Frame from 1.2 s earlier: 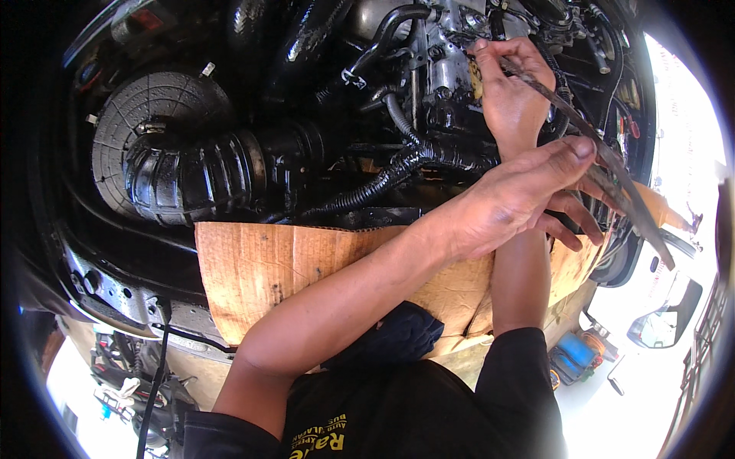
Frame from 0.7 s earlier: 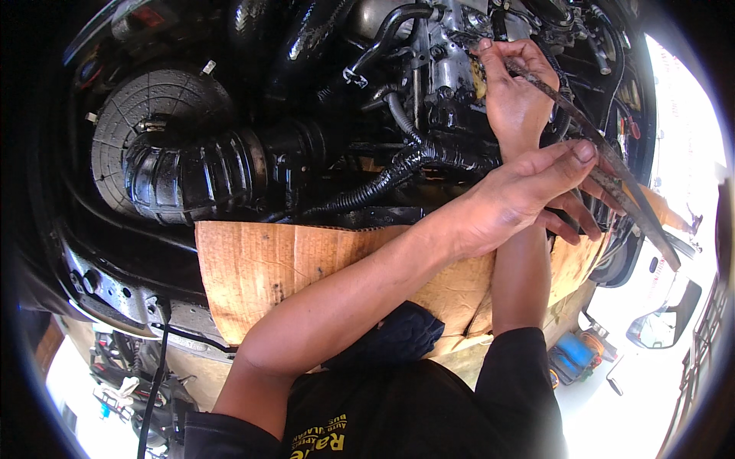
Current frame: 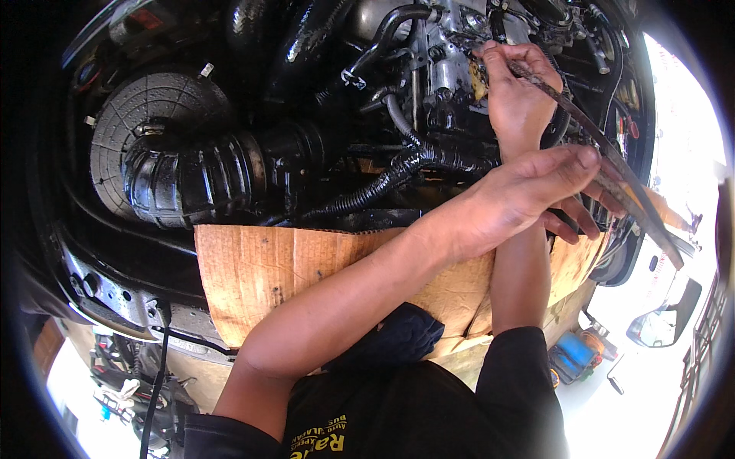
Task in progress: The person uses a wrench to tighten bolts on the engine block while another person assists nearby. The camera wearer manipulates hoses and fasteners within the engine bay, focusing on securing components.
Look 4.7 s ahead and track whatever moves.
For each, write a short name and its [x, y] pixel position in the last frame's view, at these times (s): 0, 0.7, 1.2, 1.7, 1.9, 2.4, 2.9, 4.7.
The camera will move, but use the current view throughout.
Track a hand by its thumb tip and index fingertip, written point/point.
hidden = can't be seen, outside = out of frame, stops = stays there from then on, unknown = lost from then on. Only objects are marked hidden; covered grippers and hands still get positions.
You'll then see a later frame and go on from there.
long-reach metal pliers: [570, 109] [573, 106] [590, 97] [577, 86] [585, 66] [565, 32] [541, 33] [585, 144]
left hand: [589, 150]/[612, 188] [595, 184]/[606, 187] [603, 206]/[605, 212] [601, 204]/[606, 210] [593, 143]/[602, 143] [473, 23]/[473, 15] [410, 39]/[407, 33] [418, 51]/[417, 44]
right hand: [482, 43]/[492, 51] [489, 54]/[496, 64] [486, 77]/[494, 85] [484, 67]/[492, 79] [488, 69]/[489, 71] [468, 50]/[472, 50] [476, 53]/[487, 65] [528, 117]/[523, 120]

